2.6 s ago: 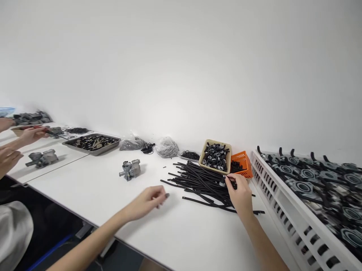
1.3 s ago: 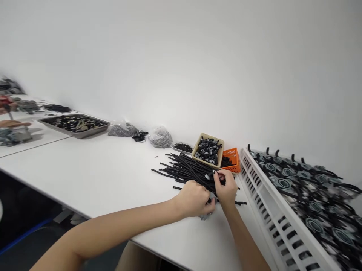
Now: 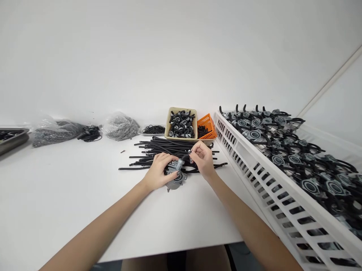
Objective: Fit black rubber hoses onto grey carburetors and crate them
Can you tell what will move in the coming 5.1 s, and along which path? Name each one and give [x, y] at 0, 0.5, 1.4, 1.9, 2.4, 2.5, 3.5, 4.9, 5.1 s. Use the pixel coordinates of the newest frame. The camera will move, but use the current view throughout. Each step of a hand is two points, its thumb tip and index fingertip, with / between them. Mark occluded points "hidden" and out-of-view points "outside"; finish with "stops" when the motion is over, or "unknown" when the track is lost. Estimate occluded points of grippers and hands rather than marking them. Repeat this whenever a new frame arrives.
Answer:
right hand: [189, 151]/[194, 154] [184, 152]/[189, 153] [183, 162]/[180, 158] [180, 166]/[181, 159] [182, 161]/[181, 162] [183, 162]/[182, 161] [180, 164]/[177, 157] [179, 165]/[175, 158] [182, 163]/[177, 161]

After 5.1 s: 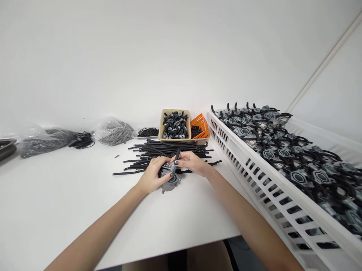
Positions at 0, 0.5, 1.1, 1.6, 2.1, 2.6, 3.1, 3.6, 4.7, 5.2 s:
right hand: [175, 165]/[171, 163] [170, 167]/[168, 162] [176, 168]/[179, 162] [173, 168]/[169, 163] stops

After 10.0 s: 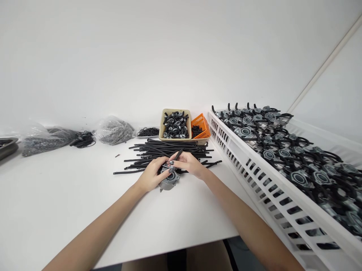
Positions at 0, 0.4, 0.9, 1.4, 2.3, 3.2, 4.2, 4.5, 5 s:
grey metal carburetor: [169, 176] [169, 176] [169, 176] [169, 176] [169, 177] [168, 175] [165, 170] stops
metal cap with curved black rubber elbow: [176, 157] [177, 158] [177, 157] [177, 157] [177, 157] [175, 156] [169, 156] stops
right hand: [170, 164]/[170, 162] [170, 164]/[170, 161] [170, 163]/[169, 161] [170, 164]/[169, 161] [170, 163]/[170, 161] [171, 163]/[168, 160] [170, 161]/[167, 148] stops

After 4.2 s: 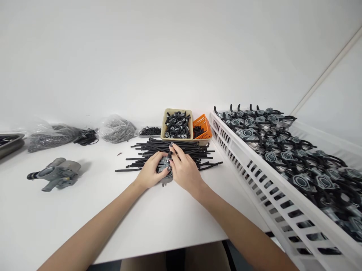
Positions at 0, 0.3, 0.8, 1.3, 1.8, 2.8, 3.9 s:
grey metal carburetor: [166, 169] [165, 170] [166, 168] [167, 170] [166, 171] [170, 178] [149, 156]
metal cap with curved black rubber elbow: [170, 155] [170, 155] [170, 155] [172, 159] [173, 160] [174, 158] [145, 136]
left hand: [168, 167]/[169, 159] [168, 167]/[169, 160] [169, 166]/[170, 159] [169, 169]/[170, 159] [169, 169]/[170, 159] [166, 170]/[174, 161] [138, 144]/[150, 144]
right hand: [172, 160]/[169, 148] [170, 161]/[167, 149] [173, 160]/[168, 148] [174, 157]/[167, 157] [169, 163]/[166, 159] [171, 162]/[168, 161] [190, 160]/[189, 159]

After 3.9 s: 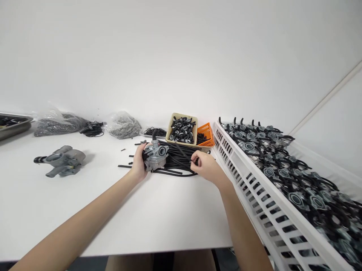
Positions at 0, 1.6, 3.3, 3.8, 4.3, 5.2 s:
grey metal carburetor: [156, 155] [155, 157] [157, 159] [156, 159] [158, 160] [160, 163]
metal cap with curved black rubber elbow: [154, 136] [150, 139] [153, 140] [153, 140] [155, 140] [159, 142]
long black rubber hose: [181, 175] [205, 164] [203, 168] [206, 193] [209, 186] [183, 145]
left hand: [147, 142]/[157, 144] [147, 146]/[152, 148] [147, 148]/[155, 150] [147, 149]/[154, 150] [149, 150]/[155, 152] [152, 149]/[159, 151]
right hand: [193, 164]/[192, 164] [171, 160]/[171, 173] [170, 163]/[172, 177] [170, 165]/[174, 181] [170, 165]/[173, 178] [168, 166]/[178, 154]

